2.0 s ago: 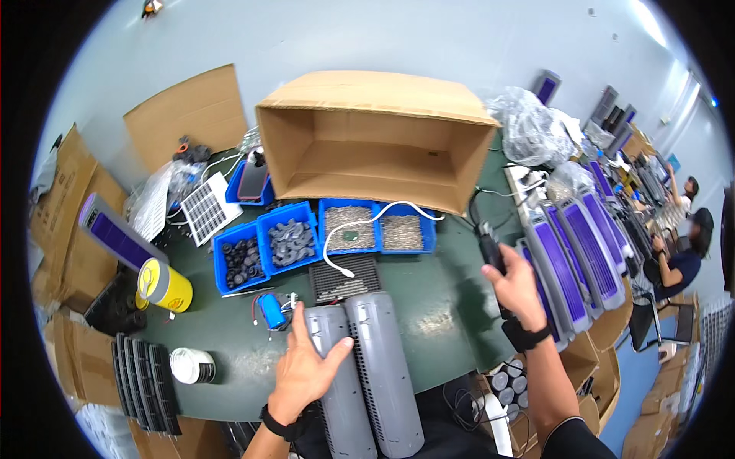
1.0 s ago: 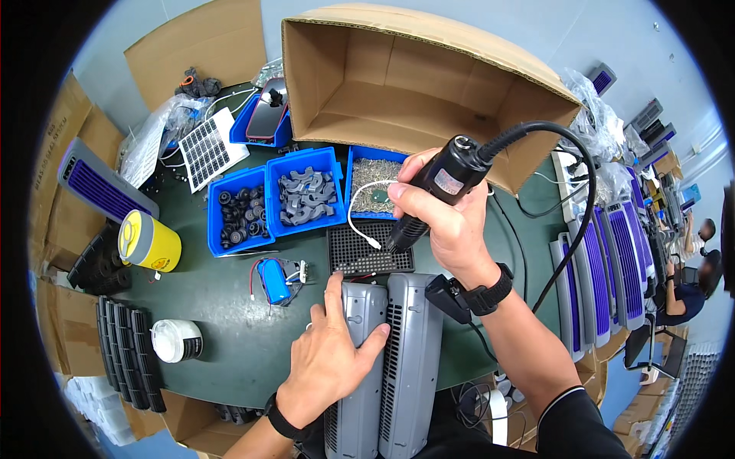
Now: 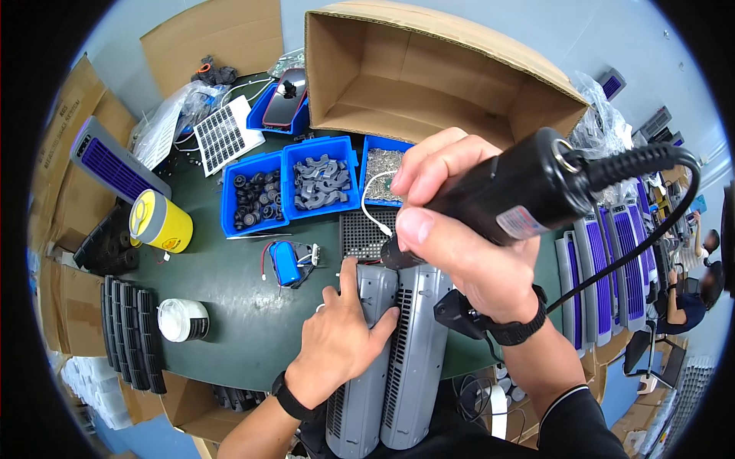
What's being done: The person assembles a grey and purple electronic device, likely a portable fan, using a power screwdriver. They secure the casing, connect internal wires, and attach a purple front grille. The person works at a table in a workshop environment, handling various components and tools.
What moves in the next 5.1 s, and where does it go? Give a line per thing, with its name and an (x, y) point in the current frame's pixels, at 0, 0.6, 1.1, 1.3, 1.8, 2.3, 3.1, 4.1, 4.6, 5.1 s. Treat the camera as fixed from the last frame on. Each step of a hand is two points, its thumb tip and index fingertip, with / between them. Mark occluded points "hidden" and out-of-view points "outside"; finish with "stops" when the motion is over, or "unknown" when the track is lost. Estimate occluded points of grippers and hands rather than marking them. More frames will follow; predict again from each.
black corded power screwdriver: (482, 204) (445, 229) (421, 240) (428, 236) (415, 257) (408, 251) (518, 229) (524, 234) (528, 239) (542, 240)
left hand: (390, 316)/(342, 260) (392, 314)/(348, 259) (392, 317)/(351, 262) (393, 314)/(350, 259) (395, 316)/(360, 270) (395, 309)/(363, 276) (381, 292)/(377, 284) (388, 296)/(382, 292) (396, 299)/(388, 298) (397, 303)/(390, 297)
right hand: (404, 224)/(423, 195) (368, 254)/(387, 226) (348, 268)/(359, 244) (352, 262)/(364, 237) (330, 287)/(347, 263) (334, 302)/(344, 280) (426, 278)/(446, 236) (432, 289)/(454, 246) (428, 290)/(458, 254) (441, 292)/(469, 257)

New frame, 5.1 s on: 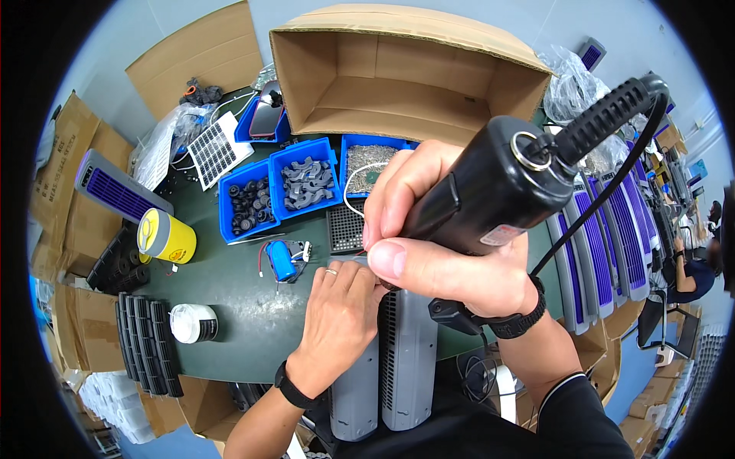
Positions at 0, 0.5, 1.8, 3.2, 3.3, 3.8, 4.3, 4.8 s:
black corded power screwdriver: (471, 203) (472, 205) (461, 202) (434, 187) (431, 183) (418, 183) (421, 185) (420, 145)
grey fan casing: (356, 350) (357, 351) (352, 347) (351, 320) (354, 320) (352, 326) (360, 329) (364, 333)
left hand: (381, 287)/(374, 281) (383, 289)/(377, 277) (422, 322)/(424, 285) (373, 347)/(318, 278) (378, 350)/(321, 282) (384, 343)/(319, 294) (394, 350)/(326, 296) (398, 349)/(332, 297)
right hand: (377, 259)/(400, 227) (379, 263)/(402, 231) (395, 236)/(414, 222) (389, 191)/(404, 182) (382, 197)/(400, 182) (375, 218)/(397, 187) (382, 212)/(395, 181) (451, 76)/(393, 100)

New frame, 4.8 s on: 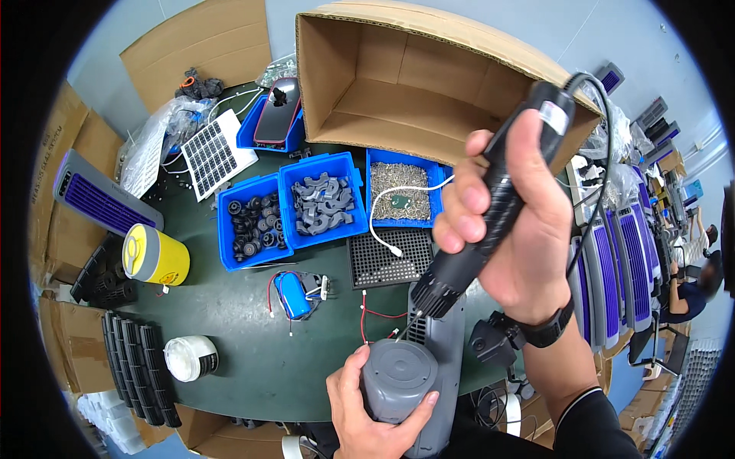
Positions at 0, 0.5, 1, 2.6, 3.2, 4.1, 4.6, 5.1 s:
black corded power screwdriver: (496, 197) (436, 220) (425, 217) (492, 213) (505, 233) (525, 247) (570, 213) (543, 187)
grey fan casing: (397, 384) (399, 390) (397, 391) (405, 388) (393, 386) (392, 386) (237, 443) (155, 315)
left hand: (429, 396)/(363, 349) (432, 397)/(365, 350) (431, 397)/(364, 351) (430, 402)/(368, 351) (430, 399)/(365, 347) (429, 399)/(368, 347) outside/(138, 396) (121, 317)/(70, 294)
right hand: (539, 119)/(471, 137) (431, 134)/(387, 185) (398, 156)/(354, 202) (455, 235)/(461, 202) (513, 160)/(477, 200) (534, 213)/(470, 238) (631, 145)/(581, 147) (535, 159)/(515, 155)

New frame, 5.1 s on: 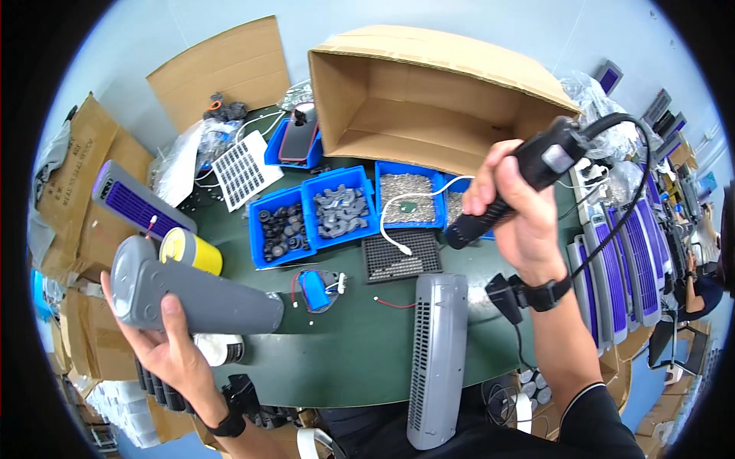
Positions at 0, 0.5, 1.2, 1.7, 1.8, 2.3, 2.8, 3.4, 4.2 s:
black corded power screwdriver: (514, 184) (467, 204) (465, 221) (456, 219) (448, 223) (449, 222) (484, 211) (463, 216) (472, 212)
grey fan casing: (438, 358) (439, 357) (389, 366) (392, 366) (393, 365) (390, 368) (407, 363) (407, 369) (407, 373)
left hand: (165, 294)/(114, 275) (467, 322)/(405, 278) (417, 348)/(372, 290) (424, 348)/(383, 289) (425, 347)/(386, 288) (426, 345)/(387, 286) (435, 374)/(390, 313) (435, 383)/(391, 323) (432, 389)/(391, 329)
right hand: (503, 161)/(490, 159) (438, 201)/(442, 192) (428, 230)/(433, 218) (406, 236)/(424, 217) (399, 246)/(419, 220) (404, 246)/(417, 206) (485, 177)/(463, 187) (453, 188)/(430, 197) (456, 222)/(428, 218)

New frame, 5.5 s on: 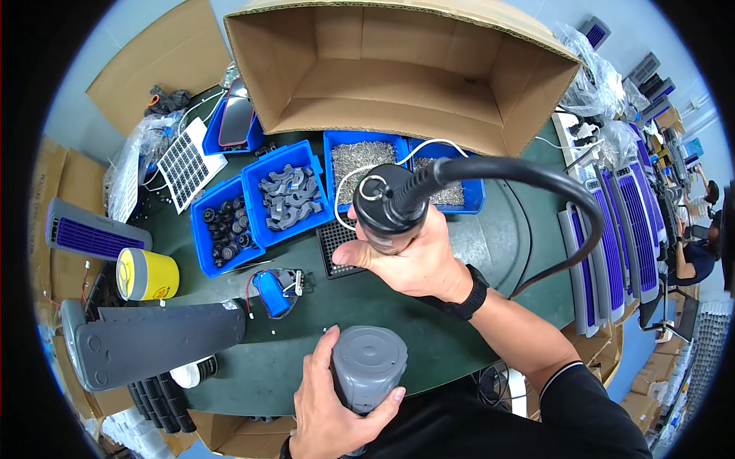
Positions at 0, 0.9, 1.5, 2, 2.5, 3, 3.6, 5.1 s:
black corded power screwdriver: (387, 213) (438, 221) (518, 202) (548, 230) (564, 244) stops
grey fan casing: (367, 373) (367, 379) (388, 397) outside (458, 319) (454, 338) stops
purple front grille with grey frame: (639, 232) (639, 232) (639, 232) (639, 232) (636, 231) (627, 229) (577, 339) (514, 231)
left hand: (398, 394)/(334, 329) (394, 392)/(329, 333) (395, 409)/(352, 347) outside/(210, 358) (351, 356)/(318, 312) (344, 360)/(307, 322) (529, 380)/(553, 369) (392, 326)/(396, 311)
right hand: (337, 264)/(344, 199) (399, 204)/(372, 205) (537, 177)/(413, 156) (531, 235)/(548, 212) (650, 279)/(659, 285) (640, 283)/(641, 290) (654, 363)/(687, 326) (462, 386)/(468, 289)

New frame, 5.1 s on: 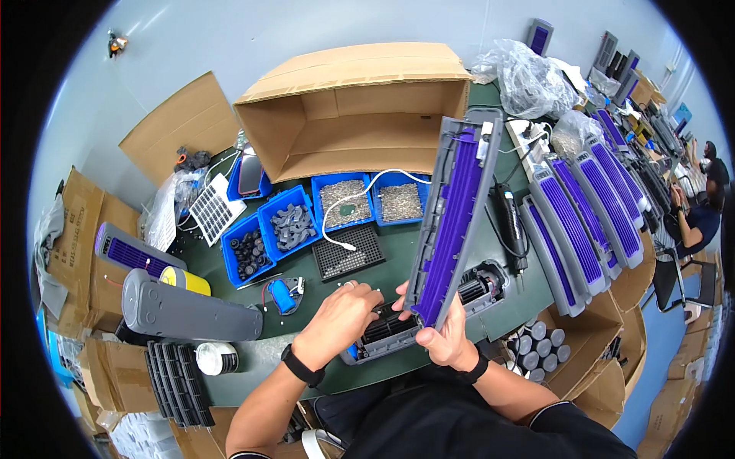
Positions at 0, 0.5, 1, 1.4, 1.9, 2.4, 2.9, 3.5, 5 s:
purple front grille with grey frame: (452, 224) (458, 234) (458, 238) (460, 243) (479, 315) (478, 315) (483, 316) (485, 319) (469, 376)
left hand: (374, 316)/(376, 304) (350, 337)/(349, 331) (341, 366)/(337, 365) (347, 359)/(350, 356) (367, 351)/(372, 353) (374, 352)/(374, 358) (381, 349)/(380, 357) (373, 348)/(356, 332) (376, 331)/(376, 330)
right hand: (411, 341)/(418, 272) (448, 344)/(415, 287) (419, 369)/(401, 269) (422, 352)/(388, 288) (408, 391)/(409, 285) (411, 397)/(404, 291) (411, 396)/(404, 295) (410, 393)/(410, 293) (376, 379)/(404, 316)

